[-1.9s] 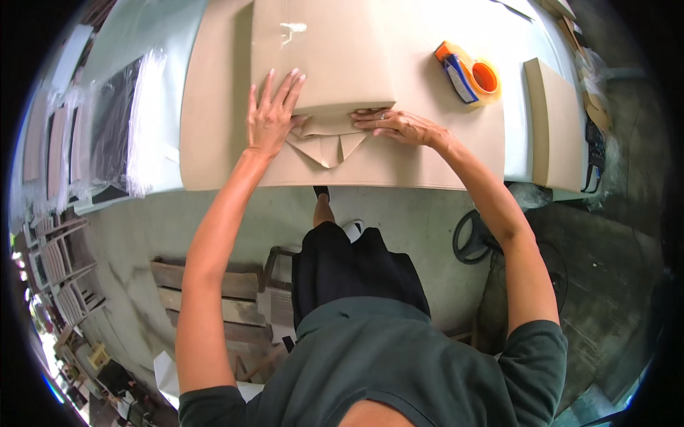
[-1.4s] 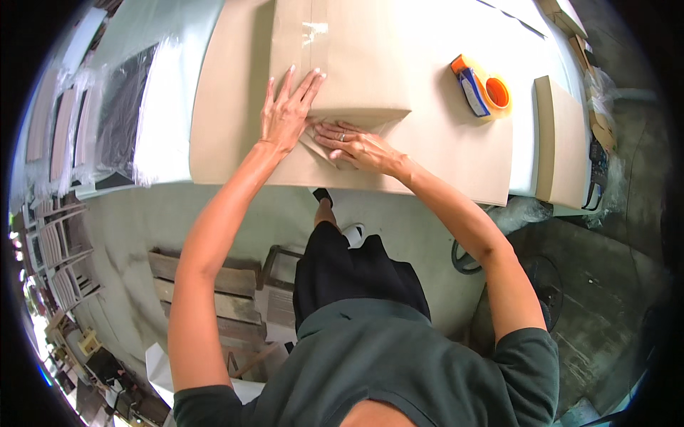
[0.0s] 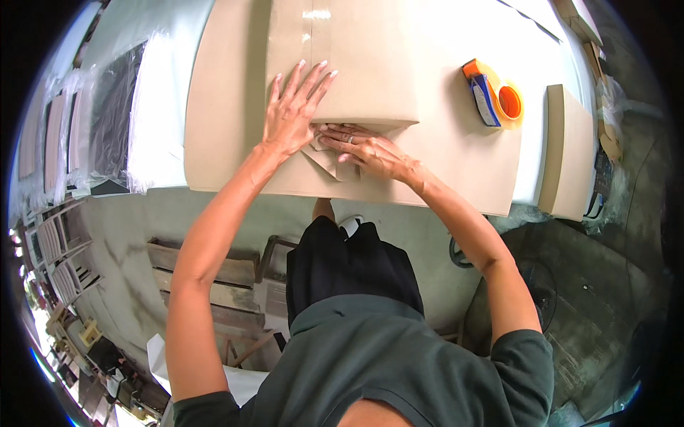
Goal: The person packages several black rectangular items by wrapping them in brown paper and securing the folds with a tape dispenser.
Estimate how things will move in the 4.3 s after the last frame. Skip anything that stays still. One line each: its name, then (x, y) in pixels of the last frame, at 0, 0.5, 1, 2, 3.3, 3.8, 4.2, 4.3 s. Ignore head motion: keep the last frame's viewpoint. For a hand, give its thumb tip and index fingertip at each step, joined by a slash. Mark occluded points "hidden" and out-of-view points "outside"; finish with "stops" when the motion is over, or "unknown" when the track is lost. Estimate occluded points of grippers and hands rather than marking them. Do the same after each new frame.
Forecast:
brown paper-wrapped package: (340, 62) (345, 64) (339, 57) (340, 44) (361, 37) (343, 46) (362, 41) (366, 40)
orange and blue tape dispenser: (493, 96) (493, 96) (493, 96) (493, 96) (493, 96) (464, 65) (338, 95) (339, 96)
left hand: (315, 123)/(338, 73) (323, 126)/(343, 75) (311, 138)/(334, 83) (314, 133)/(331, 101) (360, 104)/(310, 120) (331, 103)/(304, 127) (328, 106)/(304, 123) (327, 107)/(303, 123)
right hand: (337, 167)/(321, 140) (377, 163)/(354, 148) (361, 136)/(355, 125) (372, 124)/(364, 126) (400, 93)/(400, 74) (462, 89)/(446, 28) (294, 101)/(291, 93) (294, 103)/(297, 96)

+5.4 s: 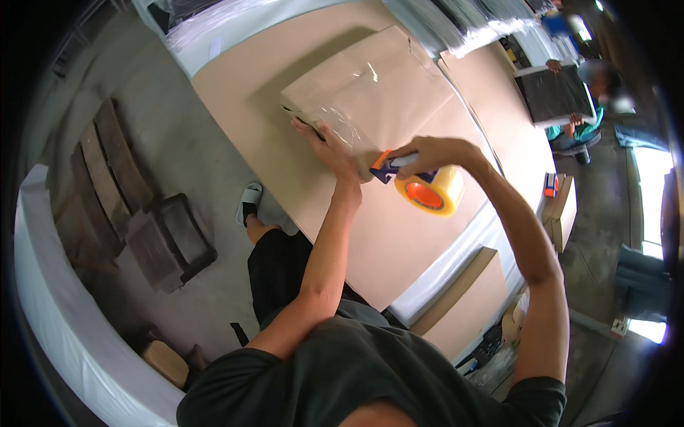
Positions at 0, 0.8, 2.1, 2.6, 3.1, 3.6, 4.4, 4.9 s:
brown paper-wrapped package: (369, 98) (397, 107) (401, 76) (482, 33) (400, 86) (375, 155) (517, 353) (495, 327)
orange and blue tape dispenser: (419, 179) (463, 200) (440, 206) stops
left hand: (319, 124)/(297, 122) (348, 117)/(292, 105) (360, 44)/(364, 34) outside (308, 38)/(324, 50) (298, 31)/(314, 46) (492, 294)/(504, 265) (475, 295)/(478, 267)
right hand: (397, 176)/(389, 159) (433, 201)/(440, 180) (424, 124)/(419, 126) (462, 119)/(494, 130) (444, 173)/(423, 167) (443, 186)/(416, 180) (500, 338)/(498, 321) (489, 324)/(489, 321)

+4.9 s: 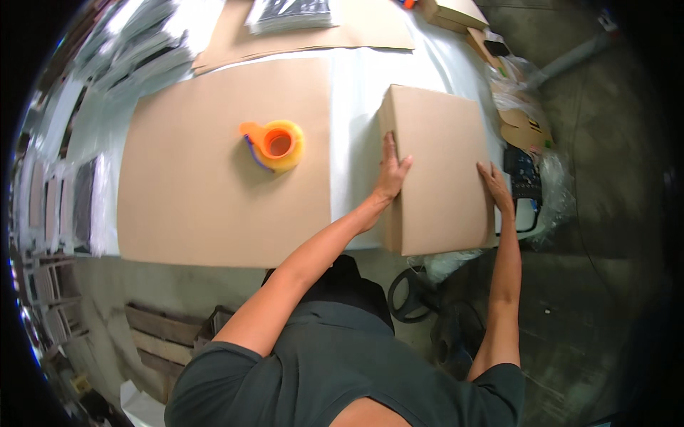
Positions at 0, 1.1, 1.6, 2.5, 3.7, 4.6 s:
brown paper-wrapped package: (440, 169) (338, 144) stops
orange and blue tape dispenser: (273, 146) (314, 140) (325, 147) stops
stack of black panels in clear plastic: (92, 203) (92, 203) (92, 203) (96, 202) (106, 191) (159, 138)
left hand: (414, 158)/(393, 133) (107, 256)/(118, 253) (104, 244)/(113, 238) (85, 237)/(94, 244) (99, 201)/(108, 197) (123, 172)/(133, 166)
right hand: (482, 164)/(488, 160) (314, 153)/(330, 134) (124, 189)/(133, 189) (118, 177)/(124, 194) (117, 170)/(135, 175) (201, 141)/(226, 109)

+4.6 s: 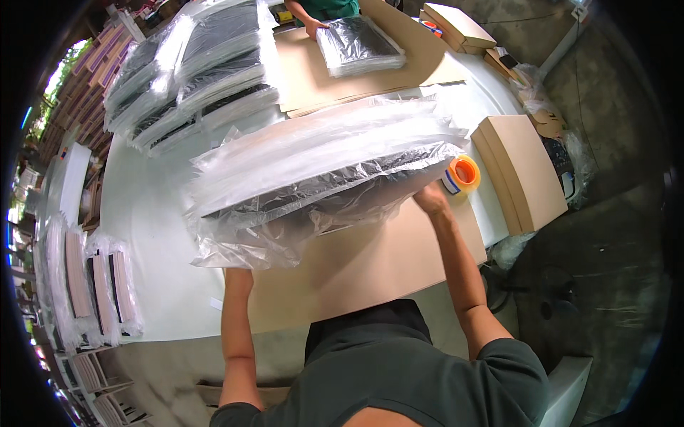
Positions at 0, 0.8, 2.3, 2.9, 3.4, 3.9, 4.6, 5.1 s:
orange and blue tape dispenser: (461, 176) (461, 176) (461, 176) (461, 176) (459, 173) (509, 134) (525, 150) (525, 150)
stack of black panels in clear plastic: (326, 181) (318, 158) (343, 216) (339, 204) (345, 204) (332, 198) (336, 199) (338, 200)
brown wrapping paper sheet: (358, 251) (358, 251) (358, 251) (358, 251) (358, 251) (358, 251) (358, 251) (423, 184)
left hand: (239, 236)/(246, 228) (252, 209)/(263, 199) (287, 176)/(297, 174) (295, 175)/(292, 173) (283, 197)/(289, 191) (283, 218)/(286, 216) (286, 216)/(289, 218) (288, 216)/(292, 218)
right hand: (399, 178)/(403, 148) (383, 141)/(384, 142) (354, 159)/(361, 167) (380, 159)/(394, 158) (453, 188)/(462, 177) (508, 142)/(518, 145) (456, 199)/(468, 199) (464, 197)/(469, 192)

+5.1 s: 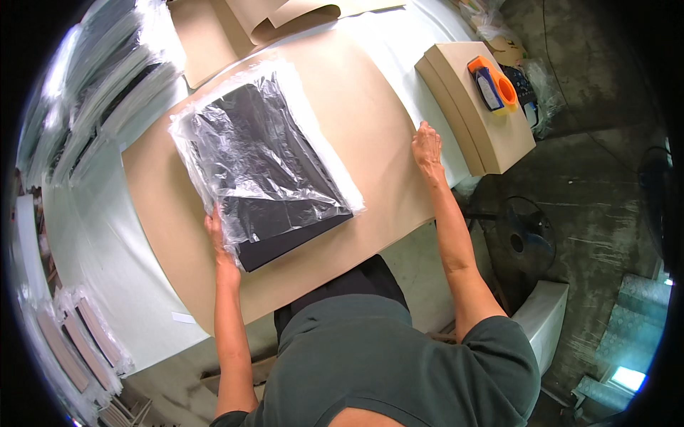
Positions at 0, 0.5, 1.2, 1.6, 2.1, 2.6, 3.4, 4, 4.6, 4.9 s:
stack of black panels in clear plastic: (267, 165) (253, 165) (215, 194) (217, 192) (209, 196) (203, 183) (206, 186) (212, 181) (209, 198) (209, 198)
brown wrapping paper sheet: (358, 155) (322, 136) (274, 163) (278, 167) (279, 174) (281, 181) (274, 174) (274, 159) (237, 196) (277, 170)
left hand: (214, 203)/(222, 199) (226, 222)/(216, 204) (218, 208)/(222, 201) (224, 208)/(228, 202) (222, 212)/(224, 208) (243, 206)/(205, 198) (244, 209)/(208, 200) (245, 202)/(210, 196) (204, 309)/(186, 308) (206, 314)/(188, 305)
right hand: (417, 136)/(422, 129) (354, 163)/(354, 152) (260, 226)/(256, 224) (256, 234)/(252, 233) (255, 240)/(251, 236) (316, 188)/(320, 160) (305, 128)/(304, 113) (286, 207)/(264, 176) (275, 192)/(258, 169) (271, 195)/(255, 170)

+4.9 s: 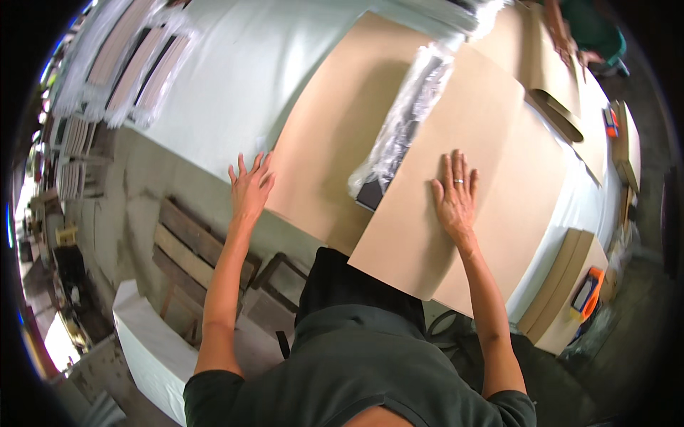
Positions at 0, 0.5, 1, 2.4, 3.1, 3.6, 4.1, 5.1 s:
brown wrapping paper sheet: (444, 171) (429, 172) (437, 163) (451, 153) (453, 156) (452, 156) (457, 143) (435, 151)
left hand: (269, 176)/(268, 152) (401, 257)/(422, 236) (385, 105)/(373, 93) (426, 105)/(434, 84) (461, 130)/(473, 111) (460, 134)/(471, 110) (454, 136)/(464, 111) (373, 188)/(357, 200)
right hand: (433, 181)/(447, 155) (450, 169)/(443, 167) (443, 180)/(445, 187) (444, 211)/(435, 185) (442, 225)/(433, 195) (458, 217)/(482, 201) (487, 140)/(507, 124) (457, 159)/(467, 141)

